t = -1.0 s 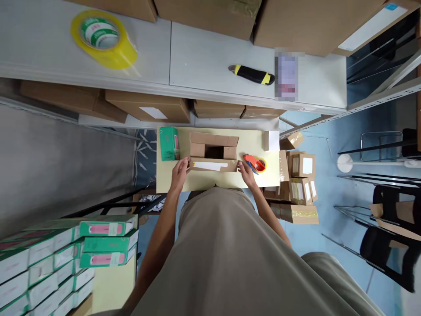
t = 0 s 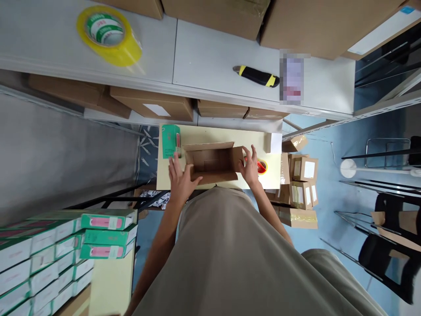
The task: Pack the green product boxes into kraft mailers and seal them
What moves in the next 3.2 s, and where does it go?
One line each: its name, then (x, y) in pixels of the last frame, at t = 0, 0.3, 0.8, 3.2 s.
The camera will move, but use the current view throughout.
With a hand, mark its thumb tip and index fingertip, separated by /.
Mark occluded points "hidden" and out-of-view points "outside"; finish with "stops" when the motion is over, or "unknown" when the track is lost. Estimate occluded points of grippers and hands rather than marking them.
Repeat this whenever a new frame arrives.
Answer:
kraft mailer box: (212, 163) (210, 163) (196, 185) outside
left hand: (200, 176)/(195, 168) (193, 173)/(186, 167) (182, 208)/(167, 202) outside
right hand: (240, 161)/(240, 148) (243, 163)/(239, 159) (224, 169)/(219, 165) outside

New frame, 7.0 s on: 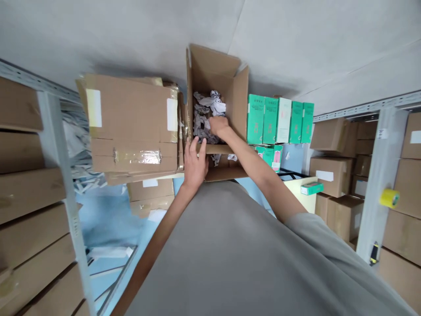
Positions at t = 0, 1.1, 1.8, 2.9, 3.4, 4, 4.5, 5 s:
kraft mailer box: (224, 167) (227, 163) (278, 199) (321, 222) (316, 220) (332, 229) (324, 224) (319, 221)
green product box: (312, 188) (312, 188) (312, 188) (312, 188) (315, 187) (328, 191) (319, 222) (312, 216)
crumpled paper wad: (232, 158) (236, 157) (274, 195) (308, 222) (303, 219) (303, 219) hidden hidden
crumpled paper wad: (216, 159) (224, 162) (271, 193) (309, 213) (303, 210) (303, 210) hidden hidden
crumpled paper wad: (208, 125) (210, 161) (257, 184) (305, 204) (300, 201) (300, 201) hidden hidden
left hand: (206, 156)/(205, 140) (204, 170)/(197, 165) unknown
right hand: (205, 124)/(209, 120) (254, 166)/(254, 166) (294, 217)/(291, 218) (317, 238)/(313, 239) (315, 238)/(313, 237) (332, 246)/(325, 243) (319, 238)/(321, 233) (311, 231)/(314, 224)

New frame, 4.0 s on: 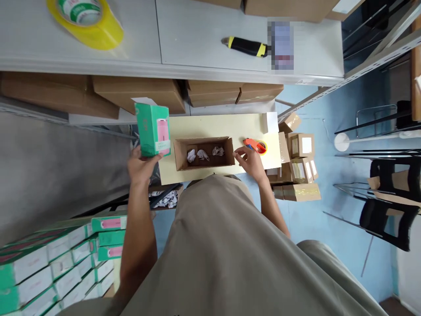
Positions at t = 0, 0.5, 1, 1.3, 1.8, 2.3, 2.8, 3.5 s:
kraft mailer box: (205, 153) (205, 150) (204, 152) (204, 152) (204, 150) (206, 153) (184, 194) outside
green product box: (153, 129) (205, 154) (204, 154) (205, 153) (206, 147) (207, 148) (183, 194) outside
left hand: (163, 152)/(149, 146) (191, 167)/(188, 150) (187, 165)/(192, 150) (192, 159)/(196, 151) (178, 156)/(170, 147) (176, 158)/(177, 161) (155, 218)/(158, 221) outside
right hand: (233, 153)/(233, 155) (226, 162)/(226, 145) (224, 159)/(217, 146) (222, 156)/(217, 148) (234, 149)/(235, 149) (233, 149)/(233, 152) (213, 176)/(214, 178) outside

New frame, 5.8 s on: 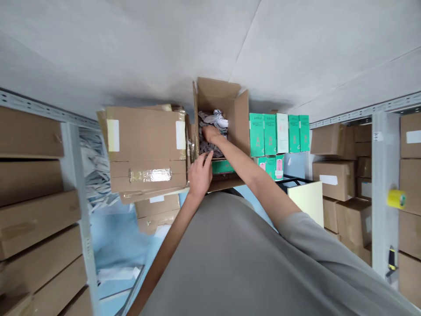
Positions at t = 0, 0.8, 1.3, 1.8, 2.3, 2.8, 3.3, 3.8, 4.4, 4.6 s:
kraft mailer box: (222, 176) (228, 174) (229, 173) (229, 175) (225, 175) (227, 174) (227, 177) (293, 205) (330, 235) (330, 231)
green product box: (222, 167) (222, 167) (222, 167) (222, 167) (222, 167) (228, 172) (230, 177) (293, 208) (327, 236) (328, 232)
long crumpled white paper: hidden (235, 170) (234, 164) (234, 164) (234, 164) (237, 165) (239, 172) (298, 206) (329, 239) (330, 234)
crumpled white paper: hidden hidden hidden hidden (234, 178) (219, 168) (222, 173) (293, 199) (331, 228) (332, 223)
left hand: (208, 165)/(212, 151) (210, 162)/(207, 148) (210, 164)/(209, 153) (212, 168)/(209, 152) (208, 164)/(209, 152) (209, 177)/(199, 165) (204, 182)/(199, 183) (287, 199)/(279, 197) (327, 220)/(323, 217) (328, 217)/(325, 215)
right hand: (202, 133)/(203, 133) (245, 167)/(240, 166) (216, 147)/(214, 142) unknown

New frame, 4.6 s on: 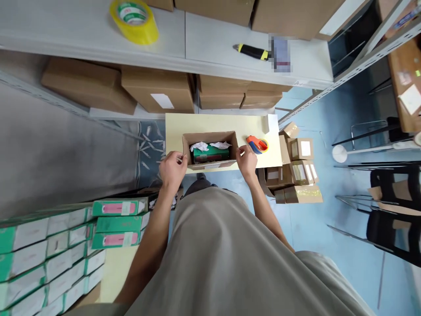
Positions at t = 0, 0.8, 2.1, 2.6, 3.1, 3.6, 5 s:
kraft mailer box: (210, 150) (209, 144) (212, 142) (213, 141) (215, 140) (213, 139) (210, 141)
green product box: (211, 153) (208, 141) hidden hidden hidden hidden hidden
orange and blue tape dispenser: (257, 145) (257, 145) (257, 145) (256, 140) (215, 129) (213, 133) (213, 137)
long crumpled white paper: (220, 145) (214, 138) hidden hidden hidden hidden hidden
crumpled white paper: (199, 147) (202, 138) hidden hidden hidden hidden hidden
left hand: (186, 156)/(184, 159) (197, 153)/(185, 138) (194, 140)/(191, 140) (194, 140)/(189, 137) (195, 139)/(195, 139) (197, 135)/(201, 139) (188, 140)/(189, 143)
right hand: (239, 149)/(238, 151) (227, 150)/(231, 143) (242, 139)/(240, 140) (253, 144)/(256, 145) (217, 131)/(226, 134) (214, 136)/(222, 137) (212, 140)/(224, 139)

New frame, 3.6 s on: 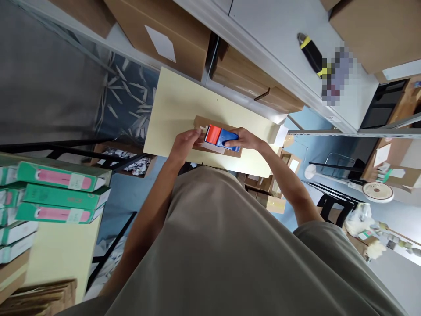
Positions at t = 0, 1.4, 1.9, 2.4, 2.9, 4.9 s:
orange and blue tape dispenser: (222, 138) (219, 142) (216, 140) (214, 139) (215, 142) (259, 145)
left hand: (201, 130)/(203, 134) (186, 128)/(186, 131) (187, 127)/(187, 130) (194, 129)/(194, 132) (198, 131)/(195, 131) (192, 130)/(192, 131)
right hand: (223, 146)/(230, 144) (219, 148)/(231, 148) (214, 145)/(228, 147) (211, 145)/(225, 148) (209, 149)/(223, 150) (247, 150)/(247, 151)

